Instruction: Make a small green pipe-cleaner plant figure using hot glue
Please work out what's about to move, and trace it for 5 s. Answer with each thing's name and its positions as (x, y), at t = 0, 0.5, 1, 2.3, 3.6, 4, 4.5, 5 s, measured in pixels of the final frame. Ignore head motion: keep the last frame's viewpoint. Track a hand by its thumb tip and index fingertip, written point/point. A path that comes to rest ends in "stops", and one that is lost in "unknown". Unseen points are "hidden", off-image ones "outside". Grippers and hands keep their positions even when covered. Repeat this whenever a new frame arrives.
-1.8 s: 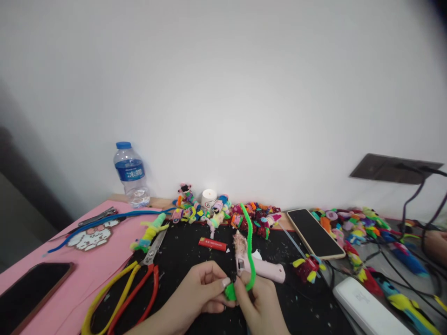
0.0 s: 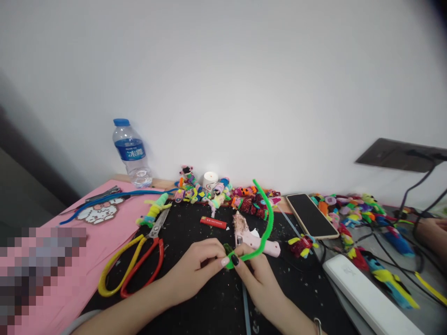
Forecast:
long bright green pipe cleaner: (267, 231) (253, 227) (229, 229) (229, 224) (266, 244) (278, 254) (272, 250) (274, 254)
left hand: (229, 260)/(226, 275) (224, 252)/(223, 261) (226, 255)/(226, 262) (230, 272)/(218, 290) (231, 278)/(224, 285) (227, 261)/(223, 269) (227, 263)/(230, 260) (227, 259)/(227, 250)
right hand: (235, 257)/(233, 266) (237, 258)/(236, 265) (239, 251)/(240, 263) (231, 259)/(241, 268) (233, 262)/(237, 274) (236, 256)/(240, 274) (234, 258)/(239, 275) (242, 255)/(246, 271)

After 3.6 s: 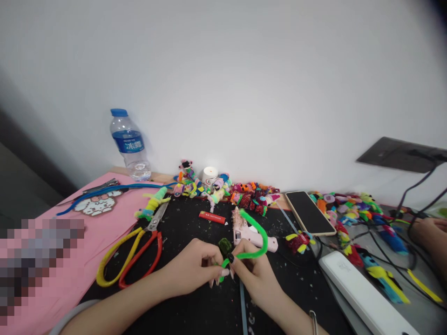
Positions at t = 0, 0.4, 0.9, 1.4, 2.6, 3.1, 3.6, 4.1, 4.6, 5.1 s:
long bright green pipe cleaner: (264, 239) (276, 249) (270, 245) (273, 249) hidden hidden (242, 219) (226, 204) (223, 204) (222, 202)
scissors with red and yellow handles: (145, 238) (145, 238) (145, 238) (145, 238) hidden hidden (208, 232) (233, 222) (234, 228) (242, 222)
left hand: (229, 271)/(222, 278) (225, 255)/(221, 262) (225, 256)/(228, 254) (225, 253)/(225, 245) unknown
right hand: (231, 256)/(235, 267) (234, 251)/(238, 268) (232, 252)/(237, 268) (240, 249)/(244, 265) unknown

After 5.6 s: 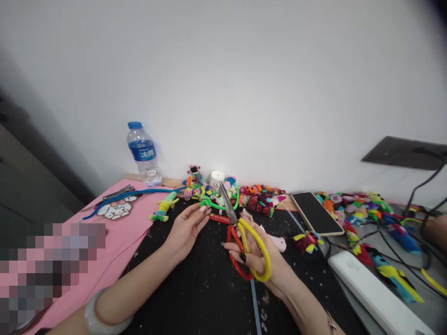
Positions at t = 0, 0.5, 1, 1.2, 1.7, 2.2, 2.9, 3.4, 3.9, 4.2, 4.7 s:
long bright green pipe cleaner: (225, 208) (227, 207) (229, 207) (231, 212) (232, 217) (233, 220) (235, 219) (235, 219) (228, 208) stops
scissors with red and yellow handles: (238, 233) (226, 241) (239, 250) stops
left hand: (204, 210)/(202, 204) (202, 209)/(199, 204) (205, 208)/(202, 204) (202, 206)/(201, 202) (205, 209)/(204, 207) (210, 214)/(209, 215) (215, 215)/(212, 213) (214, 213)/(212, 214) (211, 215)/(207, 215) (212, 217)/(209, 212) (211, 219)/(209, 214)
right hand: (241, 259)/(245, 229) (226, 261)/(235, 242) (241, 251)/(236, 262) (243, 249)/(238, 265) (242, 249)/(240, 274) (243, 245)/(241, 272) stops

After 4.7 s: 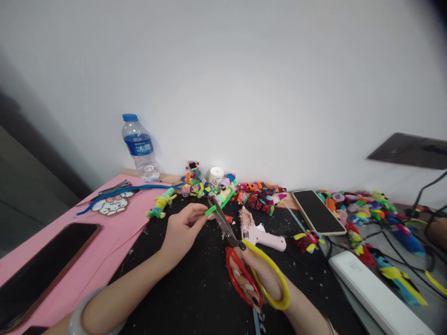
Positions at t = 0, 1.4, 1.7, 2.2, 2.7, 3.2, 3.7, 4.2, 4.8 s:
long bright green pipe cleaner: (224, 203) (224, 203) (223, 203) (220, 210) (219, 215) (218, 226) (223, 227) (222, 228) (221, 224)
scissors with red and yellow handles: (239, 248) (239, 250) (238, 251) (239, 250) (231, 259) (230, 261) (231, 259) (230, 257) (238, 249)
left hand: (208, 216)/(207, 211) (204, 213)/(206, 214) (205, 213)/(207, 214) (202, 204)/(200, 206) (198, 201)/(196, 204) (201, 204)/(200, 205) (204, 206)/(203, 209) (204, 207)/(202, 209) (204, 207)/(199, 211)
right hand: (242, 243)/(239, 274) (242, 240)/(239, 274) (243, 237)/(240, 275) (248, 243)/(235, 270) (238, 254)/(232, 285) (238, 259)/(232, 288) (241, 253)/(231, 286) (238, 251)/(231, 287) (240, 241)/(235, 271)

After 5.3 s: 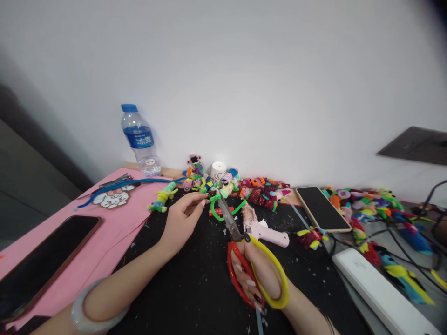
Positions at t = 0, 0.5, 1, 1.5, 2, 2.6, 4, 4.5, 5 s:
long bright green pipe cleaner: (222, 219) (223, 223) (222, 224) (220, 225) (219, 225) (233, 217) stops
scissors with red and yellow handles: (241, 244) (240, 245) (240, 245) (242, 246) (244, 246) (269, 227) (276, 202) stops
small bright green pipe-cleaner sprout: hidden hidden hidden (214, 202) (215, 204) (208, 197) (226, 227) (221, 224) hidden
left hand: (204, 203)/(209, 197) (210, 205)/(208, 203) (212, 206)/(208, 204) (212, 207)/(208, 206) (211, 208)/(208, 207) (206, 201)/(203, 199) (219, 230)/(224, 231) (218, 231)/(222, 231) (230, 244)/(241, 241)
right hand: (243, 235)/(238, 267) (246, 236)/(237, 269) (244, 239)/(237, 269) (249, 234)/(240, 273) (247, 234)/(244, 272) (260, 221)/(262, 241) (282, 228)/(268, 218) (270, 241)/(262, 221) (272, 242)/(261, 225)

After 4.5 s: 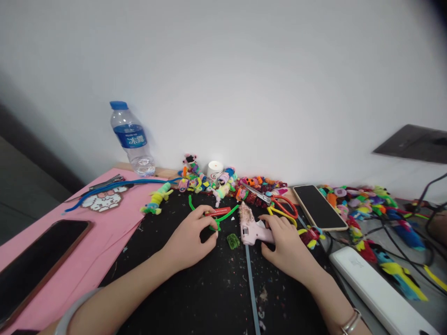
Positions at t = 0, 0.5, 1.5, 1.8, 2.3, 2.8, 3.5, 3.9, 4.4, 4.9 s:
small dark green pipe-cleaner coil: (233, 241) (233, 243) (226, 231) (218, 224) (216, 228) (219, 229) (220, 233) (220, 232) (221, 239) (220, 237)
pale pink hot glue gun: (254, 231) (256, 231) (278, 216) (276, 222) (269, 236) stops
small bright green pipe-cleaner sprout: (217, 226) hidden hidden (221, 228) (224, 227) (227, 230) (225, 226) (224, 225) (227, 233) (226, 232)
left hand: (215, 233)/(218, 233) (226, 246)/(238, 243) (223, 239)/(233, 231) (221, 227)/(219, 222) (227, 235)/(225, 222) (225, 228)/(226, 223) (222, 224)/(223, 220) (222, 223)/(222, 218) (225, 230)/(224, 225) (224, 228)/(224, 224)
right hand: (268, 241)/(259, 221) (269, 242)/(258, 225) (275, 229)/(272, 220) (270, 235)/(264, 227) (260, 248)/(255, 245) (259, 246)/(252, 236) (255, 253)/(258, 253) (254, 252)/(257, 253) (256, 247)/(254, 244) (256, 248)/(254, 244)

